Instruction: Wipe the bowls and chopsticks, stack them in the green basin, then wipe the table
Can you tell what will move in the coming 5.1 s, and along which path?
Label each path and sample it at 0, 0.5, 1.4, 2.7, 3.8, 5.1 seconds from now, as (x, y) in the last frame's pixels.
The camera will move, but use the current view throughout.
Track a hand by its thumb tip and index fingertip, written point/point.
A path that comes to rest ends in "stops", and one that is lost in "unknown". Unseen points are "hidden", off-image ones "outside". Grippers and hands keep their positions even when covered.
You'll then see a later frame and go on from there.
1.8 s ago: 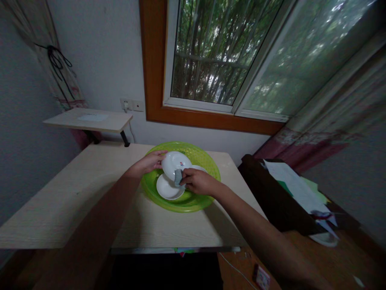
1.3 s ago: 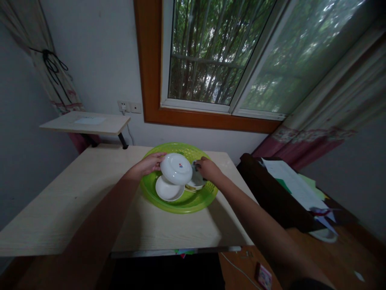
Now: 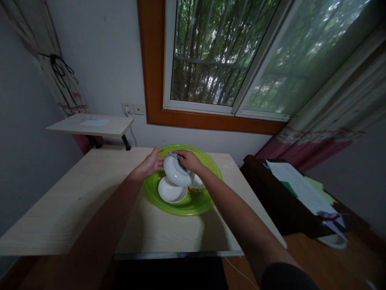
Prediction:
small grey wiping cloth: (179, 161) (195, 169) (188, 166) (183, 165) (180, 164) (175, 163)
right hand: (179, 156)/(172, 153) (193, 163)/(188, 160) (190, 167)/(187, 164) (185, 165)/(182, 164) (182, 165)/(176, 158) (180, 170)/(170, 166)

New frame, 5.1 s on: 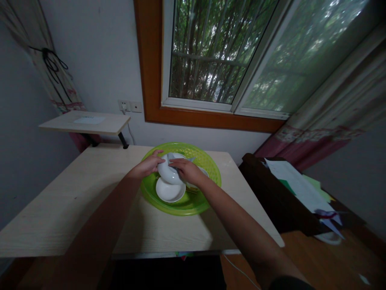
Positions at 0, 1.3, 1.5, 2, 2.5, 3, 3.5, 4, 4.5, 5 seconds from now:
small grey wiping cloth: (173, 162) (181, 169) (176, 166) (184, 169) (177, 165) (179, 163) (178, 164) (175, 166) (183, 166) (173, 165)
right hand: (178, 169)/(168, 165) (183, 167)/(178, 168) (180, 172)/(170, 169) (186, 164)/(181, 162) (180, 168)/(174, 161) (183, 164)/(176, 160) (181, 168)/(177, 159) (180, 171)/(173, 167) (185, 165)/(184, 165) (179, 167)/(170, 163)

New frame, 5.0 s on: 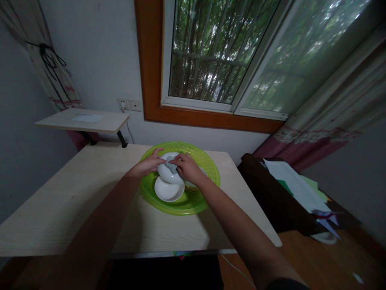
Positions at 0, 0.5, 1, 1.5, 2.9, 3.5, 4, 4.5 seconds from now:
white shallow bowl with red mark on base: (171, 168) (172, 168) (173, 167) (173, 165) (175, 165) (174, 161) (176, 159) (176, 164)
small grey wiping cloth: (172, 164) (181, 161) (190, 168) (184, 160) (172, 149) (170, 161) (172, 159) (182, 155)
left hand: (167, 161)/(164, 149) (168, 161)/(165, 149) (167, 159)/(164, 149) (164, 160)/(165, 147) (167, 154)/(168, 151) (163, 151)/(167, 151) (160, 149)/(167, 151) unknown
right hand: (177, 167)/(169, 162) (186, 161)/(183, 158) (195, 161)/(194, 162) (187, 160)/(181, 155) (171, 150)/(168, 147) (170, 168)/(164, 162) (172, 172)/(165, 167) (181, 149)/(177, 146)

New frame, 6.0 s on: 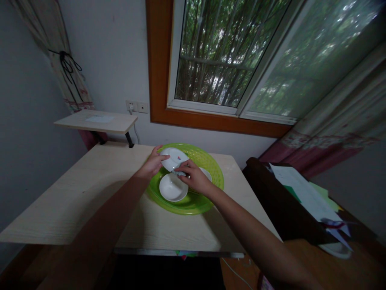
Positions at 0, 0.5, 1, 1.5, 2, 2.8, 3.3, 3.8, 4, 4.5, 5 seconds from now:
white shallow bowl with red mark on base: (175, 160) (176, 158) (176, 161) (180, 163) (181, 169) (180, 168) (179, 168) (176, 172) stops
small grey wiping cloth: (180, 172) (169, 169) (189, 169) (198, 157) (198, 159) (197, 157) (194, 155) (194, 173) (192, 178) (193, 160) (192, 178)
left hand: (170, 156)/(164, 145) (171, 158)/(166, 146) (171, 157)/(165, 145) (174, 160)/(171, 146) (173, 162)/(170, 150) (174, 162)/(171, 155) stops
right hand: (179, 176)/(174, 171) (172, 175)/(165, 170) (190, 175)/(185, 172) (198, 155)/(195, 153) (197, 158)/(195, 157) (197, 155)/(195, 153) (194, 158)/(190, 156) (193, 173)/(192, 171) (192, 181)/(190, 178) (192, 160)/(191, 158) (192, 182)/(190, 179)

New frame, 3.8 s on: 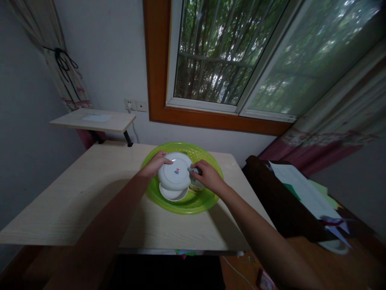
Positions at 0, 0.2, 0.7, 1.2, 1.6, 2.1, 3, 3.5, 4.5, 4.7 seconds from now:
small grey wiping cloth: (193, 172) (191, 177) (192, 158) (191, 176) (191, 165) (174, 171) (176, 166) (186, 174) (196, 174) (197, 175)
right hand: (192, 172)/(191, 169) (191, 180)/(190, 177) (192, 159)/(191, 157) (192, 180)/(189, 178) (190, 167)/(188, 164) (174, 178)/(171, 174) (177, 172)/(176, 169) (186, 179)/(183, 177) (196, 170)/(196, 173) (196, 169)/(197, 172)

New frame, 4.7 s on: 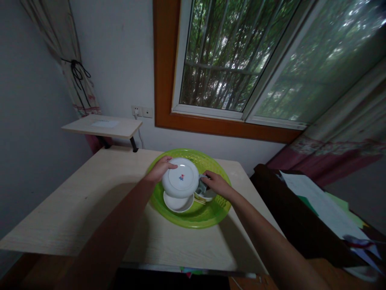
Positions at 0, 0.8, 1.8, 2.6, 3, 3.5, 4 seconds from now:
white shallow bowl with red mark on base: (180, 177) (181, 173) (182, 175) (178, 168) (182, 172) (183, 167) (187, 162)
small grey wiping cloth: (203, 184) (203, 179) (204, 179) (198, 184) (204, 166) (195, 179) (206, 173)
left hand: (178, 166)/(175, 159) (176, 163)/(172, 156) (177, 164)/(172, 158) (172, 158)/(165, 154) (176, 162)/(170, 154) (179, 164)/(172, 152) (182, 172)/(176, 164)
right hand: (202, 178)/(203, 181) (202, 173)/(204, 176) (202, 174)/(205, 176) (197, 179)/(197, 181) (202, 163)/(202, 160) (194, 179)/(193, 177) (207, 168)/(210, 159)

